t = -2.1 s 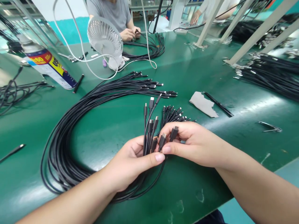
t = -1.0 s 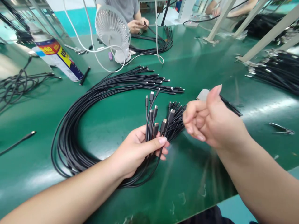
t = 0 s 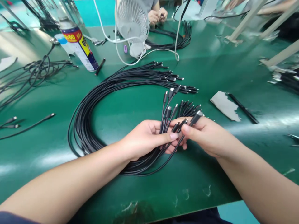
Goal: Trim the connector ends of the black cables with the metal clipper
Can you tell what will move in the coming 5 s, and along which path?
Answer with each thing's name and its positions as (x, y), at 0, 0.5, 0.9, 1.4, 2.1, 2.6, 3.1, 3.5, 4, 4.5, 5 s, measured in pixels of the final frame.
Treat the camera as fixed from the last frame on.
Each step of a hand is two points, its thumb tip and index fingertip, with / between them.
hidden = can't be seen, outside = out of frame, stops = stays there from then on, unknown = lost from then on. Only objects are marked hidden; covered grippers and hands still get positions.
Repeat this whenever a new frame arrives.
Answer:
bunch of black cables: (167, 123) (168, 123) (168, 123) (163, 124) (163, 124) (158, 114) (162, 125) (161, 126) (156, 126) (156, 127) (160, 135)
left hand: (186, 133)/(180, 140) (185, 130)/(175, 143) (188, 134)/(178, 145) (186, 138)/(173, 138) (185, 139)/(176, 135) (178, 118)/(169, 128) (171, 129)/(164, 144) (170, 132)/(169, 144) (176, 136)/(167, 135) (179, 138)/(167, 138) (178, 146)/(170, 145)
right hand: (175, 127)/(165, 132) (174, 131)/(171, 140) (174, 133)/(170, 145) (172, 134)/(169, 140) (168, 130)/(170, 136) (173, 125)/(169, 129) (168, 129)/(167, 135) (167, 138)/(168, 140) (164, 139)/(161, 137) (166, 134)/(164, 137) (178, 121)/(173, 125)

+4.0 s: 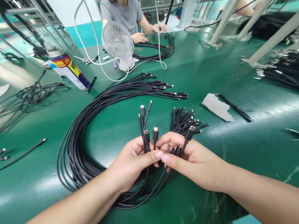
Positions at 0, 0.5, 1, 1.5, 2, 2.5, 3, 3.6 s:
bunch of black cables: (149, 143) (148, 144) (154, 152) (154, 150) (155, 150) (155, 151) (153, 150) (152, 149)
left hand: (169, 153)/(161, 152) (172, 155)/(161, 154) (174, 162)/(166, 161) (173, 160)/(164, 161) (174, 162)/(166, 160) (173, 161)/(166, 160) (171, 160)/(159, 161) (172, 162)/(160, 159)
right hand: (158, 157)/(155, 153) (158, 153)/(158, 154) (168, 137)/(166, 139) (173, 127)/(177, 142) (173, 128)/(176, 138) (173, 128)/(170, 134) (178, 128)/(176, 142) (165, 147)/(167, 140)

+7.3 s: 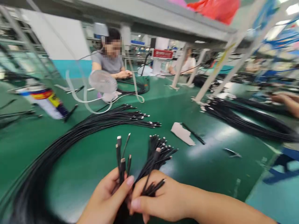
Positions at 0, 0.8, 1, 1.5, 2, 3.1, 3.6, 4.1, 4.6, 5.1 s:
left hand: (128, 181)/(128, 186) (142, 180)/(137, 179) (142, 181)/(137, 178) (141, 178)/(130, 185) (145, 184)/(134, 183) (140, 177)/(137, 187) (136, 174)/(136, 173) (135, 173)/(135, 176) (138, 179)/(133, 185) (139, 177)/(128, 182)
right hand: (118, 209)/(131, 217) (130, 182)/(136, 188) (130, 183)/(131, 178) (128, 189)/(130, 186) (130, 193)/(131, 192) (130, 178)/(127, 176) (133, 175)/(135, 182) (132, 181)/(140, 184) (131, 188)/(141, 186) (130, 181)/(140, 184)

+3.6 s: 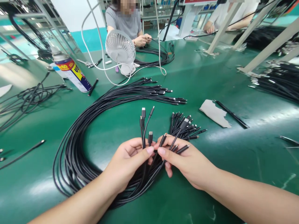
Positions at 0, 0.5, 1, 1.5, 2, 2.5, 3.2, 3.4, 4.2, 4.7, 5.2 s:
bunch of black cables: (147, 143) (146, 143) (147, 147) (144, 147) (148, 149) (143, 143) (140, 141) (144, 143) (145, 143) (147, 147) (145, 148)
left hand: (159, 148)/(157, 146) (157, 147)/(156, 149) (161, 153)/(154, 156) (162, 151)/(149, 152) (164, 156)/(153, 159) (153, 143)/(149, 164) (147, 137)/(148, 144) (153, 142)/(154, 147) (149, 139)/(154, 148) (148, 141)/(152, 156) (152, 143)/(151, 156)
right hand: (156, 148)/(157, 154) (155, 153)/(161, 157) (154, 160)/(162, 158) (153, 153)/(161, 156) (154, 156)/(154, 152) (155, 150)/(160, 158) (154, 153)/(160, 161) (153, 155)/(160, 162) (153, 157)/(160, 163) (153, 158)/(159, 163) (153, 160)/(159, 164)

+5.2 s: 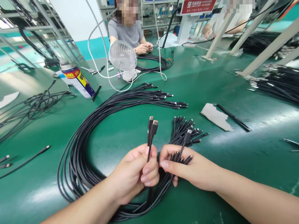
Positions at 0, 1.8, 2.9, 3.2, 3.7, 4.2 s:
bunch of black cables: (149, 152) (158, 157) (160, 163) (161, 160) (172, 159) (169, 153)
black pen-shaped trimming tool: (234, 118) (234, 118) (225, 106) (209, 94) (194, 127) (188, 129)
left hand: (155, 147)/(156, 160) (171, 163)/(165, 177) (171, 167)/(170, 175) (174, 165)/(172, 173) (188, 165)/(180, 156) (182, 134)/(178, 151)
right hand: (157, 164)/(163, 168) outside (224, 102)/(230, 100) (200, 95)/(196, 98) (176, 131)/(178, 133) (171, 131)/(175, 137)

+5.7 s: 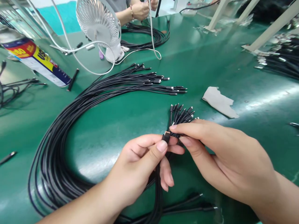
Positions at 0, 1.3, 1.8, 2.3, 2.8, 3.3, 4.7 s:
black pen-shaped trimming tool: (177, 135) hidden hidden hidden hidden hidden (199, 141)
left hand: (173, 140)/(183, 146) (176, 143)/(179, 159) (176, 142)/(179, 161) (176, 143)/(177, 156) (178, 145)/(177, 157) (179, 144)/(177, 156) (182, 145)/(178, 155)
right hand: (184, 140)/(167, 138) (184, 137)/(173, 135) (185, 135)/(174, 136) (186, 136)/(172, 133) (187, 135)/(172, 135) (188, 136)/(171, 133) (177, 137)/(168, 130)

